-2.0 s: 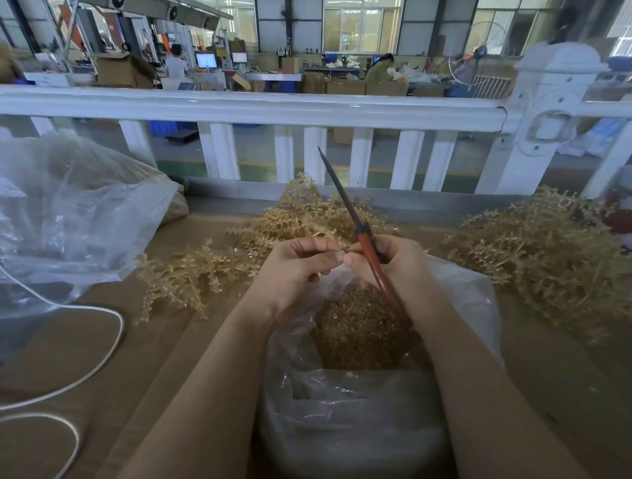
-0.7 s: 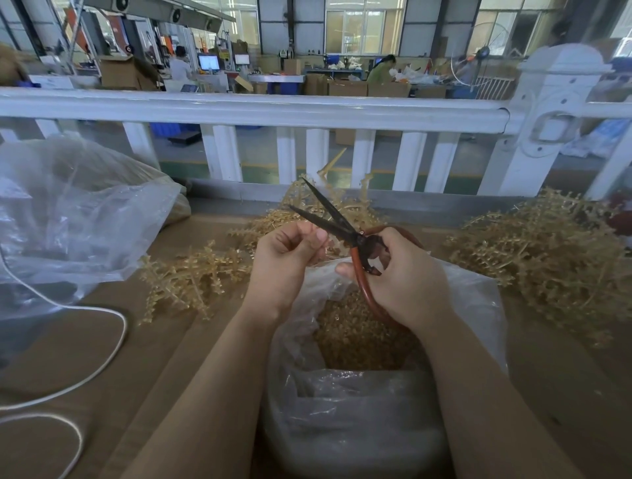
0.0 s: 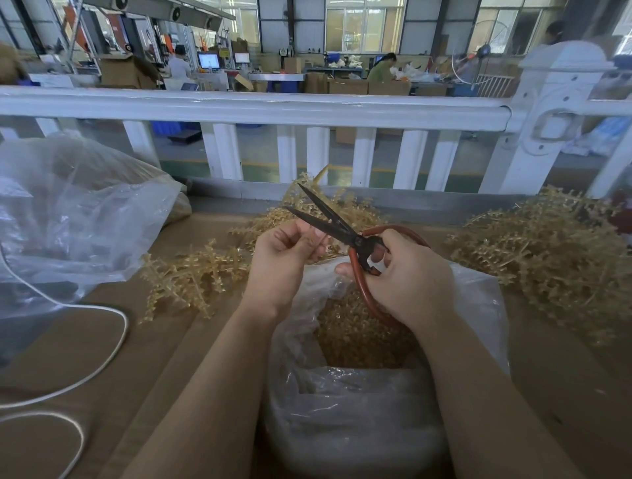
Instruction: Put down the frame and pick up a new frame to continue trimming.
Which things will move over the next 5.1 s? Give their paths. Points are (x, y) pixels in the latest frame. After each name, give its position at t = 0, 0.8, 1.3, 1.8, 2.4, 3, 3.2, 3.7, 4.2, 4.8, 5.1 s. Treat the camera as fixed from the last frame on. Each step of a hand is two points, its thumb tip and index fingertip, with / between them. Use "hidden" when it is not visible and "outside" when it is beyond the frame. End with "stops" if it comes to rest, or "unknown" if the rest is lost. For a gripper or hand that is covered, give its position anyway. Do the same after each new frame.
red-handled scissors: (357, 241) (363, 231) (366, 228) (357, 244) (355, 243) (355, 244) (356, 246) (357, 245) (356, 243) (359, 245) (376, 233)
golden plastic sprig frame: (324, 217) (335, 229) (345, 232) (326, 233) (335, 228) (337, 229) (333, 229) (336, 237) (337, 239) (318, 235) (296, 236)
left hand: (320, 232)/(325, 245) (332, 242)/(334, 247) (339, 243)/(340, 245) (311, 237)/(315, 232) (323, 241)/(327, 237) (328, 240)/(327, 240) (310, 227)/(315, 220) (309, 227)/(319, 227) (317, 230)/(329, 227) (287, 225)/(296, 225) (266, 224)/(272, 222)
right hand: (336, 263)/(365, 251) (342, 251)/(359, 257) (349, 250)/(356, 256) (333, 269)/(360, 248) (335, 267)/(362, 250) (337, 264)/(363, 255) (336, 265)/(364, 255) (339, 261)/(363, 253) (339, 261)/(364, 249) (338, 264)/(359, 253) (351, 252)/(372, 251)

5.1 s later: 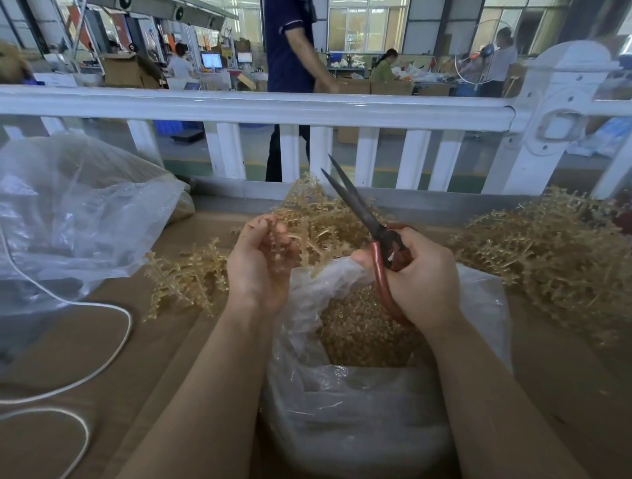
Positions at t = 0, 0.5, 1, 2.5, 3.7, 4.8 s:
red-handled scissors: (379, 233) (376, 240) (374, 249) (375, 247) (379, 225) (409, 210)
golden plastic sprig frame: (299, 235) (287, 233) (230, 225) hidden hidden hidden
golden plastic sprig frame: hidden hidden hidden (299, 232) (270, 201) (354, 226)
left hand: (269, 223)/(276, 221) (268, 216)/(268, 214) (200, 208)/(198, 204) (327, 263)/(336, 247) (281, 218)/(271, 221) (328, 223)/(316, 207)
right hand: (354, 251)/(376, 251) (358, 251)/(384, 259) (353, 259)/(382, 265) (355, 258)/(379, 266) (359, 243)/(361, 262) (376, 229)/(380, 239)

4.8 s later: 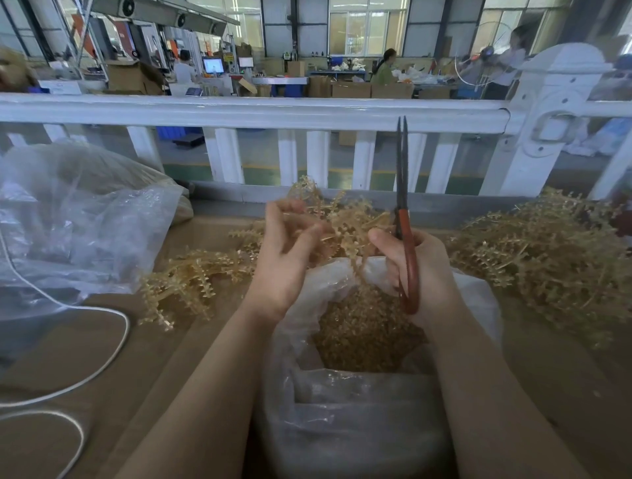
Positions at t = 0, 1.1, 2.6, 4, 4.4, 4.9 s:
red-handled scissors: (402, 212) (392, 211) (377, 220) (347, 243) stops
golden plastic sprig frame: (348, 229) (344, 227) (339, 233) (299, 218) stops
left hand: (322, 226)/(310, 211) (358, 247)/(355, 249) (360, 265)/(353, 264) (319, 229)/(318, 225) (318, 228)/(316, 222) (322, 224)/(321, 220)
right hand: (370, 231)/(374, 242) (356, 235)/(362, 245) (352, 244)/(358, 250) (327, 271)/(350, 259) (324, 268)/(345, 252) (326, 264)/(356, 258)

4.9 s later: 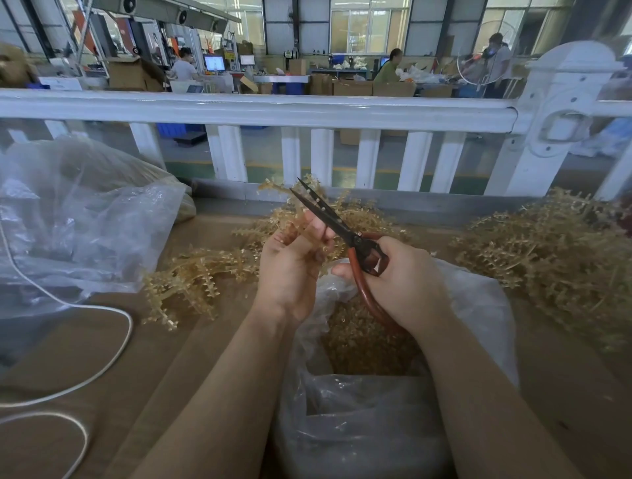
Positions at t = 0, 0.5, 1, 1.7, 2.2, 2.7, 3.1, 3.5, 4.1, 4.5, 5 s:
red-handled scissors: (353, 240) (353, 241) (355, 238) (358, 236) (361, 237) (377, 223) (375, 225) (362, 234) (356, 247) stops
golden plastic sprig frame: (306, 215) (305, 216) (311, 215) (316, 217) (315, 217) (332, 234) (335, 244) (332, 242) (321, 239) (320, 242) (325, 247)
left hand: (328, 224)/(327, 220) (326, 225)/(325, 223) (332, 230)/(330, 233) (336, 236)/(335, 234) (333, 234)/(329, 229) (355, 256)/(354, 249) (335, 238)/(337, 234) (325, 231)/(332, 240) (316, 234)/(325, 232) (312, 237)/(326, 232) (320, 244)/(331, 244)
right hand: (331, 264)/(361, 259) (334, 267)/(359, 261) (335, 265)/(361, 260) (340, 263)/(361, 254) (338, 259)/(361, 264) (351, 244)/(356, 254) (351, 248)/(357, 255) (340, 260)/(357, 258) (334, 271)/(357, 251) stops

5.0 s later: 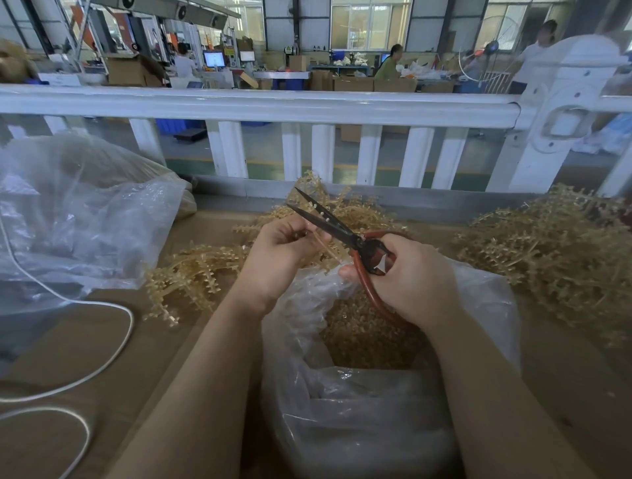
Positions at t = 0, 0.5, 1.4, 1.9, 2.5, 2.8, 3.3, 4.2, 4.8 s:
red-handled scissors: (355, 242) (357, 242) (357, 242) (358, 246) (359, 245) (357, 245) (359, 247) (368, 228) (405, 210)
golden plastic sprig frame: (326, 243) (325, 241) (331, 245) (327, 250) (331, 258) (330, 258) (331, 262) (344, 257) (356, 237)
left hand: (321, 239)/(332, 240) (310, 216)/(323, 220) (320, 225)/(325, 221) (305, 222)/(315, 228) (319, 236)/(335, 237) (317, 234)/(333, 233) (320, 239)/(334, 247) (329, 230)/(335, 235) (339, 240)/(328, 231)
right hand: (337, 265)/(360, 252) (340, 265)/(358, 247) (348, 262)/(363, 252) (346, 265)/(361, 255) (353, 259)/(366, 251) (354, 259)/(361, 249) (353, 259)/(362, 255) (349, 253)/(355, 258) (374, 236)/(378, 237)

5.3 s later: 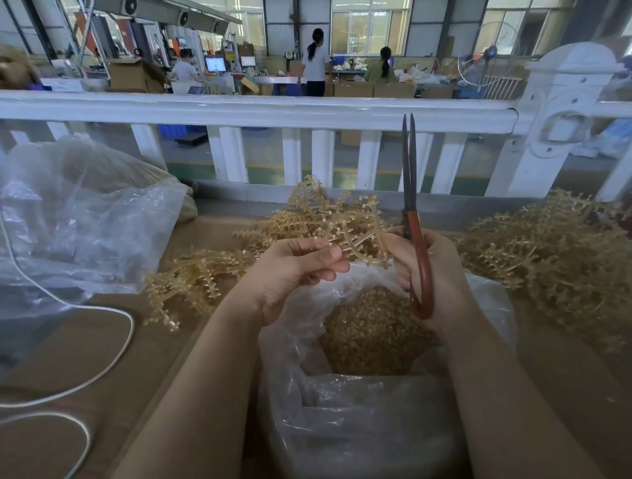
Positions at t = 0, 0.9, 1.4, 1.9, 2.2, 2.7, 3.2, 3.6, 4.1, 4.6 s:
red-handled scissors: (411, 213) (419, 211) (376, 233) (359, 251) stops
golden plastic sprig frame: (355, 237) (352, 232) (333, 228) (315, 226) (315, 226) (311, 226) (311, 227) (312, 226) (311, 227) (306, 226)
left hand: (341, 254)/(344, 258) (328, 261)/(347, 262) (322, 234)/(326, 223) (321, 235)/(324, 224) (324, 235)/(328, 223) (322, 233)/(323, 227) (321, 236)/(326, 230) (319, 234)/(324, 229) (329, 238)/(330, 227) (320, 242)/(321, 233)
right hand: (379, 234)/(381, 238) (389, 231)/(389, 241) (351, 250)/(365, 256) (338, 273)/(357, 257) (334, 272)/(356, 253) (336, 271)/(357, 254) (334, 270)/(359, 254) (334, 273)/(358, 258) (340, 267)/(364, 251) (339, 267)/(360, 250)

